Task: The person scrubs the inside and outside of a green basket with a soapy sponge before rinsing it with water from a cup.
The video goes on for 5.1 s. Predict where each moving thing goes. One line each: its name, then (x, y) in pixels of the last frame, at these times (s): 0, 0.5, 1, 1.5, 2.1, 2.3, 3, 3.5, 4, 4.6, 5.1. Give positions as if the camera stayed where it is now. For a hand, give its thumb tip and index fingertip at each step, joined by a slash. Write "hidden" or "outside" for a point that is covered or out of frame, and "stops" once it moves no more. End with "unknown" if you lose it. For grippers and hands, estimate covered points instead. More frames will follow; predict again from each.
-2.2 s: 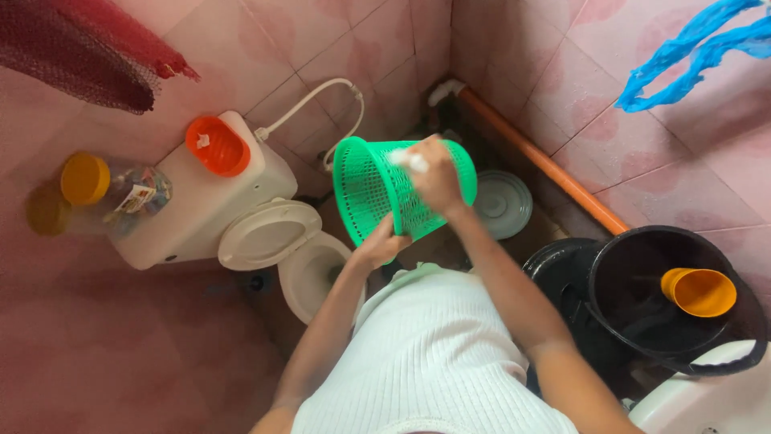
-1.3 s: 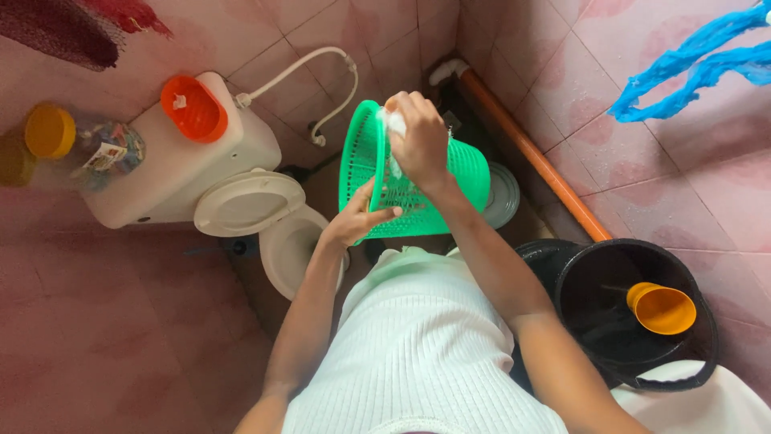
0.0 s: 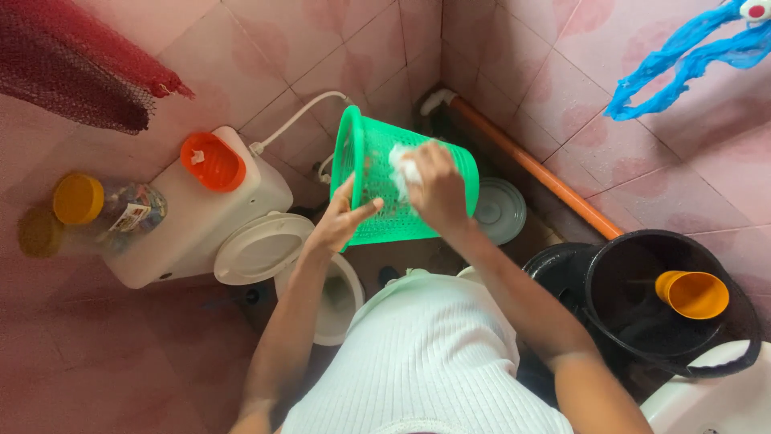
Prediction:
green plastic basket: (401, 181) (394, 172) (413, 183) (401, 190) (374, 200) (366, 201) (372, 219) (399, 218) (443, 195) (442, 216) (428, 202)
white soapy sponge: (405, 168) (392, 180) (404, 136) (407, 143) (394, 156) (377, 175) (371, 161) (407, 192) (429, 215) (423, 217) (410, 206)
left hand: (383, 205)/(378, 164) (372, 206)/(360, 147) (392, 206)/(379, 139) (388, 217)/(377, 154) (362, 225)/(347, 161) (351, 227)/(335, 165) (349, 243)/(352, 189) (394, 239)/(388, 182) (426, 225)/(418, 173) (422, 233)/(405, 186) (406, 227)/(397, 177)
right hand: (410, 174)/(409, 161) (393, 203)/(388, 177) (402, 133)/(396, 120) (408, 148)/(403, 124) (386, 168)/(397, 141) (352, 211)/(380, 163) (366, 165)/(372, 152) (398, 197)/(399, 194) (424, 223)/(420, 211) (421, 230)/(414, 219) (405, 215)/(402, 207)

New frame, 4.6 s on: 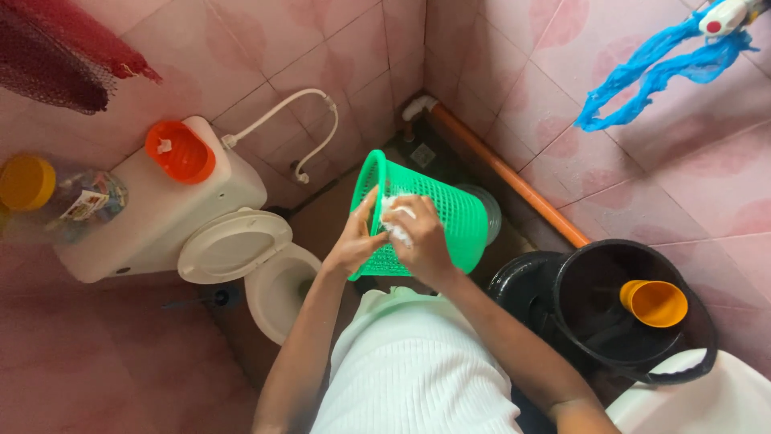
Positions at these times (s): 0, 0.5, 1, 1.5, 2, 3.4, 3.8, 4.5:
green plastic basket: (417, 218) (404, 203) (398, 203) (386, 182) (423, 185) (379, 168) (368, 156) (401, 173)
white soapy sponge: (396, 217) (383, 205) (382, 175) (439, 150) (420, 176) (388, 137) (382, 131) (454, 146)
left hand: (395, 234)/(382, 186) (380, 226)/(374, 176) (375, 224)/(371, 172) (387, 222)/(381, 172) (400, 216)/(403, 184) (372, 208)/(367, 170) (350, 187)/(365, 157) (382, 214)/(400, 179)
right hand: (394, 230)/(387, 218) (379, 214)/(375, 205) (378, 186)/(379, 165) (446, 161)/(445, 144) (433, 186)/(422, 171) (395, 152)/(387, 136) (385, 144)/(381, 137) (450, 155)/(458, 153)

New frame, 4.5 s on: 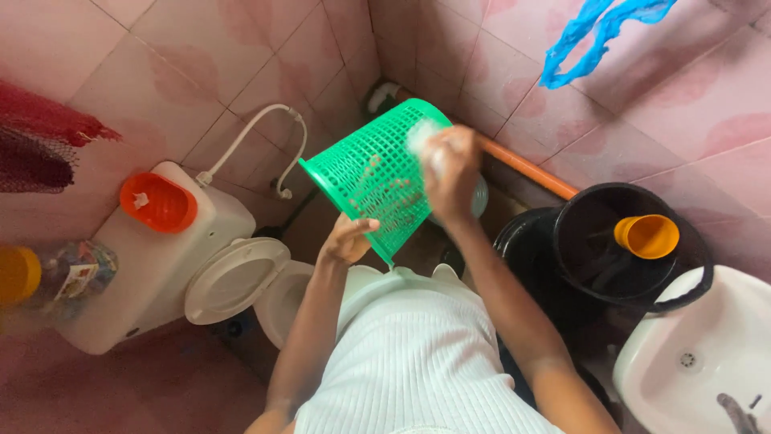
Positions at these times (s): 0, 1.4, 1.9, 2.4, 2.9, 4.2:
green plastic basket: (381, 177) (342, 194) (360, 188) (356, 180) (341, 181) (346, 170)
white soapy sponge: (426, 141) (388, 157) (430, 134) (384, 184) (351, 220) (346, 206)
left hand: (370, 222)/(381, 182) (347, 252)/(350, 218) (358, 246)/(364, 208) (367, 246)/(368, 236) (371, 249)/(371, 232) (371, 252)/(372, 238)
right hand: (424, 151)/(431, 146) (388, 165)/(392, 161) (426, 141)/(431, 135) (391, 192)/(385, 186) (360, 225)/(352, 219) (353, 216)/(346, 211)

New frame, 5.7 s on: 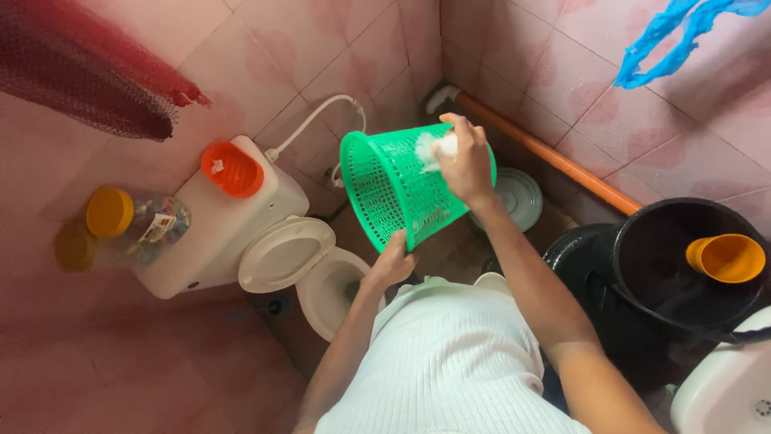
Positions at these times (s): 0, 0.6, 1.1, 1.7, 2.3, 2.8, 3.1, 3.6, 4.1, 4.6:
green plastic basket: (413, 182) (413, 176) (418, 174) (424, 176) (433, 184) (420, 164) (416, 155) (395, 154) (403, 163) (423, 165)
white soapy sponge: (435, 149) (473, 146) (416, 169) (421, 162) (465, 160) (427, 200) (471, 150) (414, 197) (479, 122) (472, 175)
left hand: (414, 253)/(422, 240) (414, 250)/(420, 235) (410, 247)/(425, 230) (410, 248)/(425, 229) (411, 251)/(432, 235) (377, 188)/(401, 176) (403, 204)/(409, 181) (412, 220)/(416, 209) (420, 237)/(422, 228) (445, 237)/(440, 219)
right hand: (434, 148)/(439, 127) (468, 145)/(476, 143) (416, 173)/(418, 158) (416, 171)/(413, 162) (461, 163)/(461, 152) (424, 209)/(417, 198) (471, 150)/(472, 145) (411, 199)/(411, 192) (471, 116)/(476, 115) (468, 174)/(472, 168)

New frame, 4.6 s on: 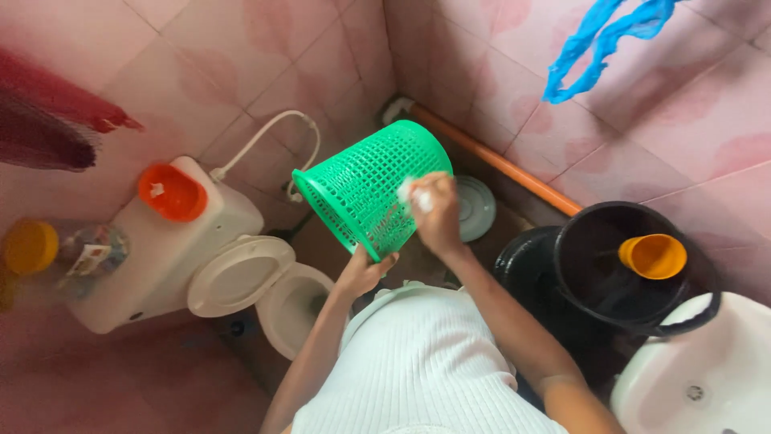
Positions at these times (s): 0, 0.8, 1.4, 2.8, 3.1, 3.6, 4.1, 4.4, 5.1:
green plastic basket: (372, 186) (380, 179) (359, 164) (367, 143) (360, 150) (337, 162) (343, 171) (349, 178) (358, 182)
white soapy sponge: (414, 195) (443, 132) (397, 124) (398, 166) (413, 164) (352, 187) (362, 165) (369, 184) (391, 171)
left hand: (396, 255)/(391, 237) (406, 255)/(403, 246) (379, 238)/(381, 227) (378, 186)/(377, 174) (355, 191)/(357, 174) (346, 215)/(345, 201) (355, 221)/(351, 199) (353, 210)/(358, 196) (354, 203)/(363, 187)
right hand: (410, 195)/(414, 189) (444, 129)/(445, 124) (394, 120)/(396, 116) (389, 167)/(392, 161) (403, 160)/(406, 156) (351, 187)/(347, 181) (356, 163)/(358, 156) (367, 183)/(368, 178) (389, 168)/(388, 163)

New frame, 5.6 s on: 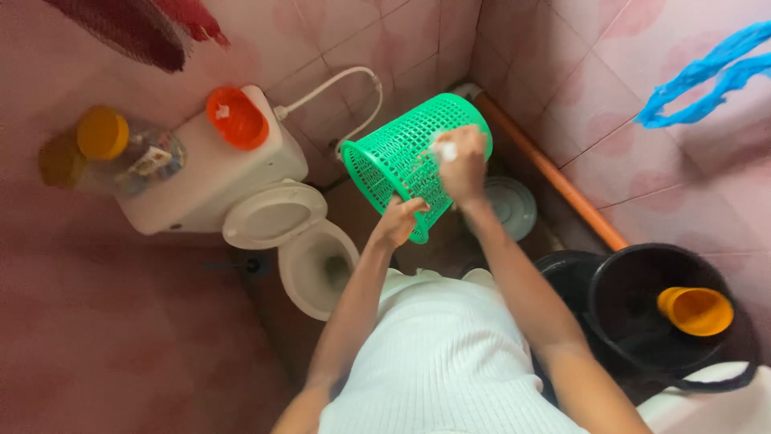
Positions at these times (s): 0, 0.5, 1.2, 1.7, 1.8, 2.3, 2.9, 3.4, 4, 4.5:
green plastic basket: (413, 160) (407, 164) (440, 144) (454, 156) (461, 156) (474, 168) (440, 159) (450, 142) (458, 167) (435, 152)
white soapy sponge: (442, 149) (422, 162) (428, 158) (463, 171) (486, 161) (472, 189) (435, 158) (491, 99) (531, 139) (461, 148)
left hand: (424, 202)/(426, 186) (398, 186)/(409, 167) (424, 195)/(429, 173) (456, 206)/(461, 186) (463, 208)/(464, 179) (446, 179)/(463, 172) (455, 199)/(453, 175) (447, 203)/(450, 172) (437, 190)/(446, 194) (437, 201)/(439, 201)
right hand: (438, 145)/(442, 139) (417, 173)/(433, 149) (442, 176)/(438, 154) (479, 183)/(475, 166) (504, 171)/(503, 154) (486, 204)/(477, 186) (444, 171)/(442, 155) (495, 108)/(503, 92) (535, 137)/(547, 131) (483, 155)/(478, 138)

